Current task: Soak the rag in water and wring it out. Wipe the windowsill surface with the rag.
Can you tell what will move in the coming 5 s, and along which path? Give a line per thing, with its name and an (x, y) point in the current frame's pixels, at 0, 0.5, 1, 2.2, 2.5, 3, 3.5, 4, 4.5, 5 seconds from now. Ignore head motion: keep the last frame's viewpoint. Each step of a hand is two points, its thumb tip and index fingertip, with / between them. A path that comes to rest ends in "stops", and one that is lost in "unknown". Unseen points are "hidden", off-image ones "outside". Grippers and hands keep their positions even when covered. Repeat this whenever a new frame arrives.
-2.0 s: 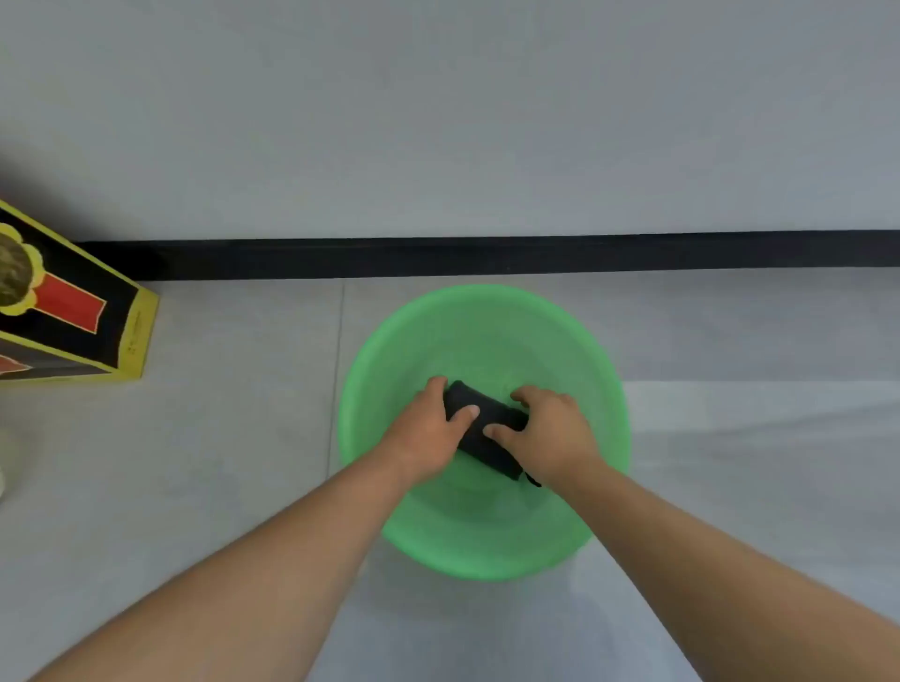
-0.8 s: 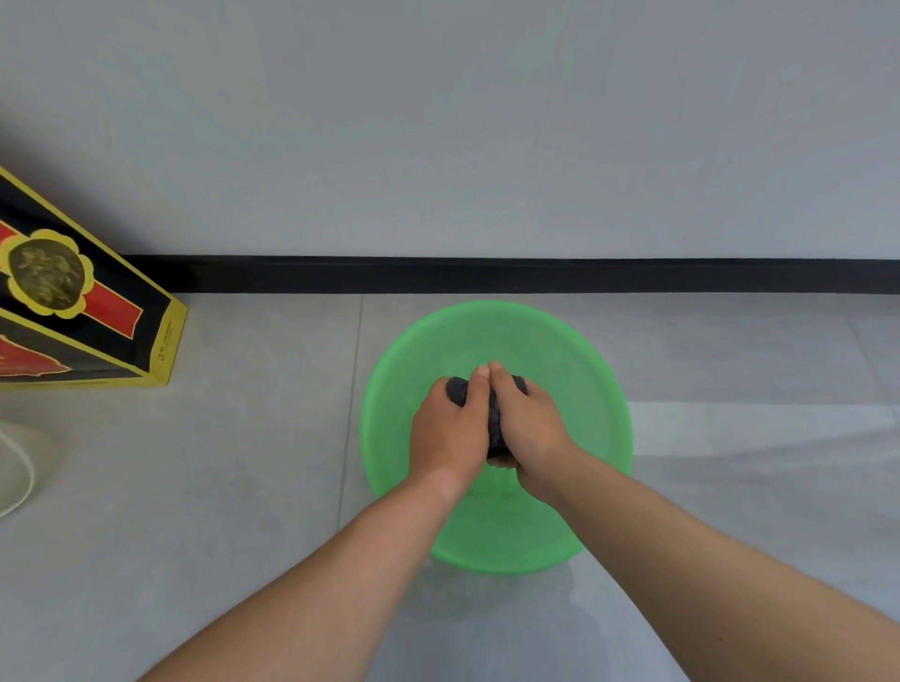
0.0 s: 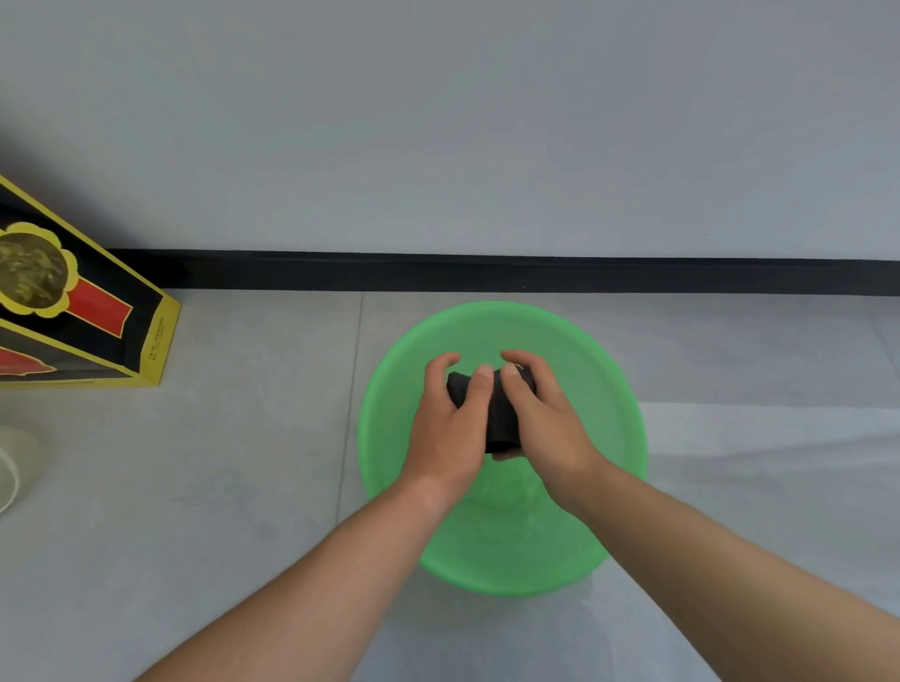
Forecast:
dark gray rag: (496, 409) (511, 431) (511, 453) (532, 394) hidden hidden hidden outside outside outside
left hand: (487, 365)/(472, 360) (485, 364)/(495, 399) (477, 396)/(489, 425) (489, 336)/(469, 345) unknown
right hand: (506, 365)/(496, 355) (494, 380)/(484, 407) (506, 413)/(509, 423) (565, 383)/(565, 354) unknown

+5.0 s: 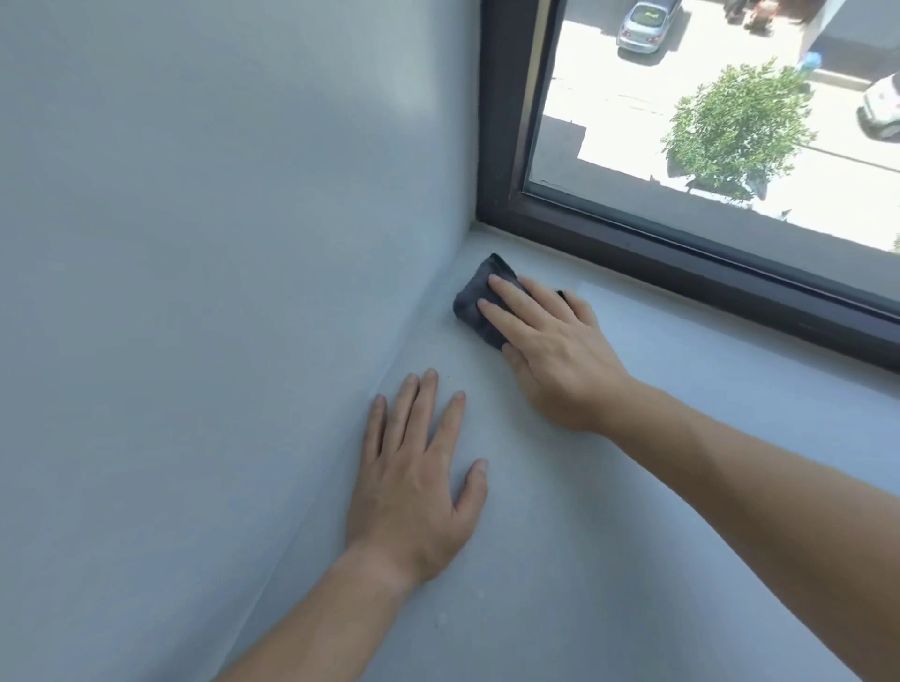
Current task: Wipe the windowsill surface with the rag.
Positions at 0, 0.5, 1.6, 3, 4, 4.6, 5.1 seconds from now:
dark gray rag: (495, 301) (493, 283) (474, 282) (557, 329) (420, 411) (523, 366) (513, 453)
left hand: (473, 459)/(452, 394) (471, 465)/(449, 407) (454, 505)/(433, 434) (441, 555)/(422, 478) (419, 585)/(377, 517) (415, 649)/(385, 559) (409, 648)/(376, 572)
right hand: (510, 342)/(490, 302) (492, 317)/(481, 289) (476, 316)/(461, 281) (579, 366)/(555, 323) (452, 455)/(407, 415) (536, 402)/(511, 358) (534, 500)/(501, 447)

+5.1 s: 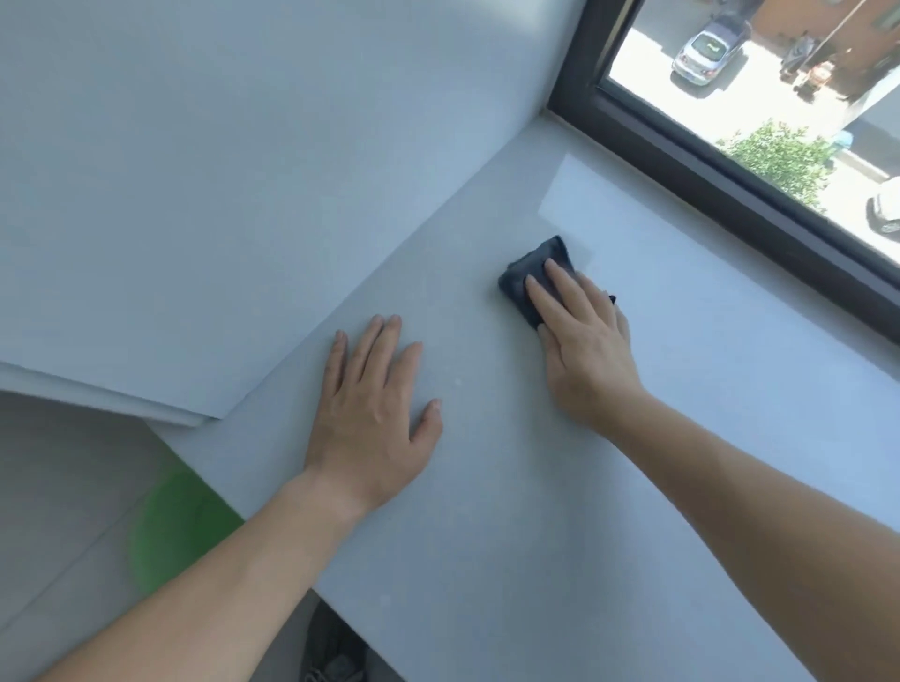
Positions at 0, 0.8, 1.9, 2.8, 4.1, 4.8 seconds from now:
dark gray rag: (543, 283) (395, 290) (377, 349) (303, 525) (743, 264) (728, 266)
left hand: (428, 402)/(407, 351) (417, 496)/(375, 440) (448, 586)/(382, 534) (550, 681)/(476, 613) (602, 404)/(570, 355) (634, 356)/(620, 307)
right hand: (550, 324)/(533, 278) (420, 330)/(386, 293) (402, 384)/(363, 347) (364, 517)/(300, 525) (735, 294)/(732, 253) (708, 313)/(718, 253)

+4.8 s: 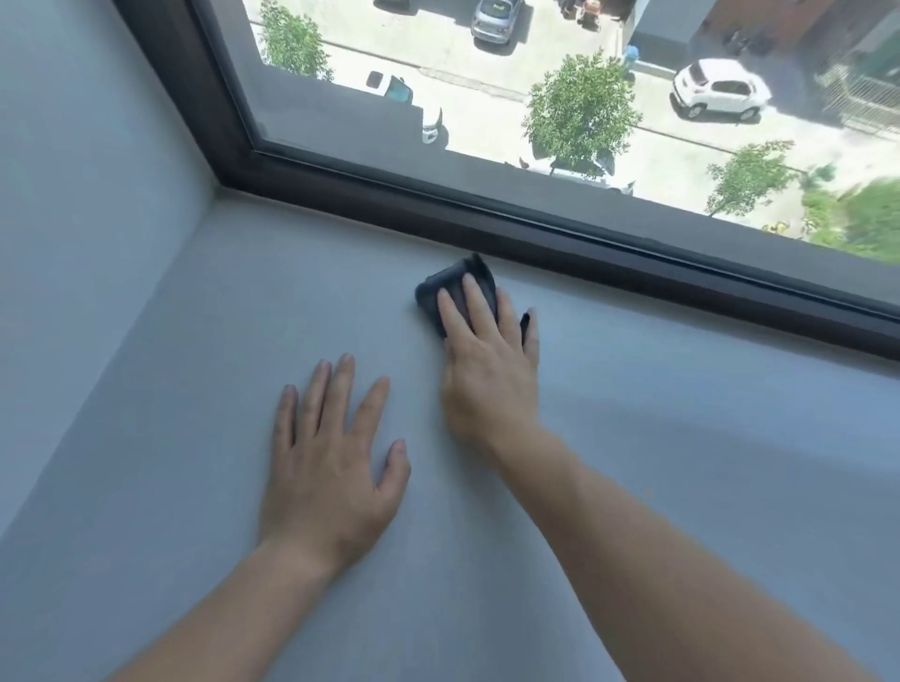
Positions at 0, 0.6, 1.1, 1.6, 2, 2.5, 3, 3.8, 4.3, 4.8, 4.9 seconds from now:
dark gray rag: (461, 298) (589, 337) (571, 373) (470, 439) (477, 461) (418, 547) (456, 616) outside outside outside outside
left hand: (393, 445)/(374, 385) (390, 441)/(372, 379) (381, 436)/(375, 374) (370, 539)/(362, 464) (373, 547)/(361, 465) (313, 557)/(327, 466) (266, 675)/(311, 555) outside/(282, 651) outside/(280, 650) outside/(384, 671) outside/(378, 669)
right hand: (464, 353)/(448, 288) (574, 374)/(583, 326) (552, 421)/(566, 358) (468, 509)/(463, 428) (479, 534)/(472, 449) (421, 638)/(404, 547) outside/(456, 609) outside outside outside outside

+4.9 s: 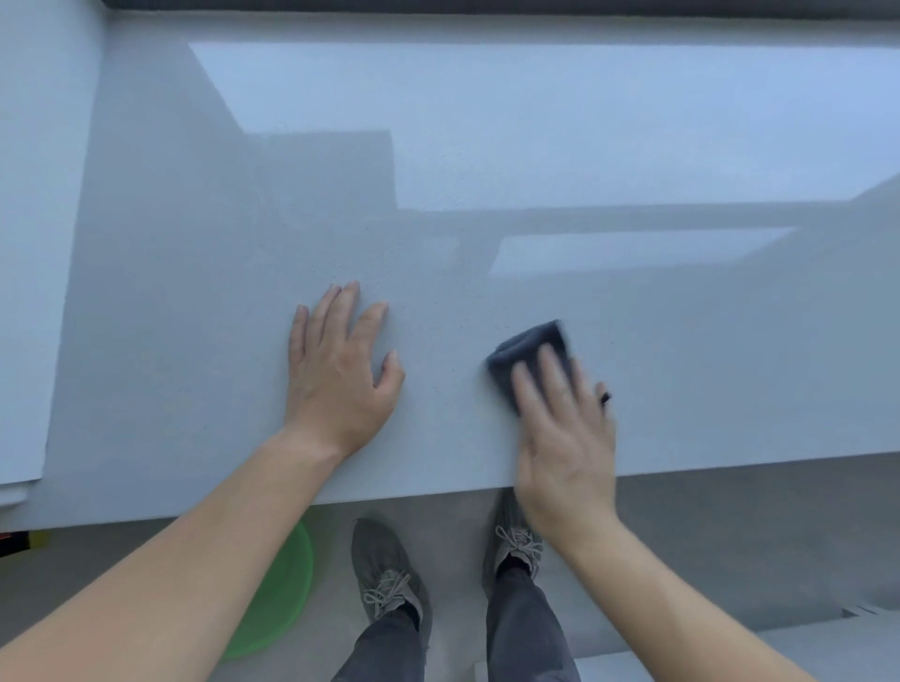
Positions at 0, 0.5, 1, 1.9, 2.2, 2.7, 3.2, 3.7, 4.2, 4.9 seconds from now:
dark gray rag: (533, 367) (500, 302) (575, 172) (528, 78) (540, 43) (454, 37) (533, 36) (582, 48) (612, 65) (624, 90)
left hand: (389, 355)/(374, 307) (428, 277)/(408, 226) (428, 277)/(408, 231) (438, 228)/(418, 189) (437, 138)/(419, 118) (439, 149)/(419, 116) (442, 149)/(420, 120) (516, 191)/(491, 161) stops
right hand: (539, 430)/(528, 364) (517, 351)/(495, 304) (575, 214)/(569, 169) (523, 119)/(515, 74) (537, 76)/(532, 38) (458, 74)/(444, 34) (528, 74)/(521, 37) (589, 86)/(578, 47) (603, 105)/(600, 63) (619, 118)/(619, 71)

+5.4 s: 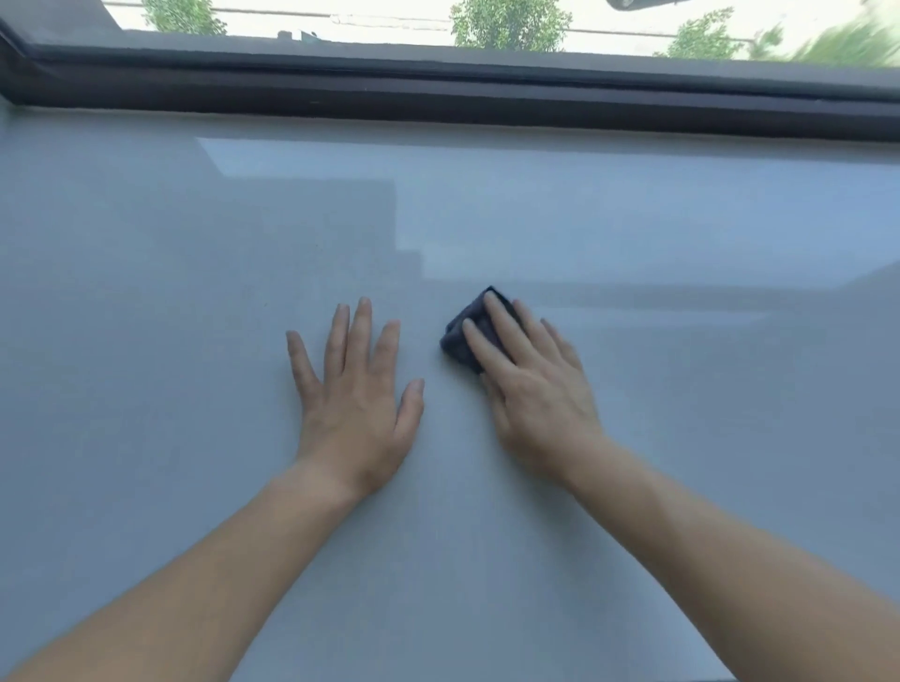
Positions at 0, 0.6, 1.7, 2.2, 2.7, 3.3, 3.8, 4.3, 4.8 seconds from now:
dark gray rag: (482, 333) (566, 327) (476, 591) (672, 524) (672, 418) (633, 359) (678, 248) (641, 193) (547, 177)
left hand: (413, 378)/(387, 322) (420, 454)/(400, 384) (407, 534)/(404, 459) (476, 518)/(462, 439) (490, 447)/(477, 381) (517, 379)/(497, 318) (531, 376)/(497, 322) (524, 257)/(495, 198) (524, 254)/(495, 197)
right hand: (494, 378)/(475, 325) (561, 362)/(557, 310) (506, 656)/(469, 582) (670, 573)/(668, 504) (648, 454)/(664, 395) (644, 398)/(629, 344) (671, 280)/(674, 233) (625, 225)/(630, 178) (552, 211)/(537, 168)

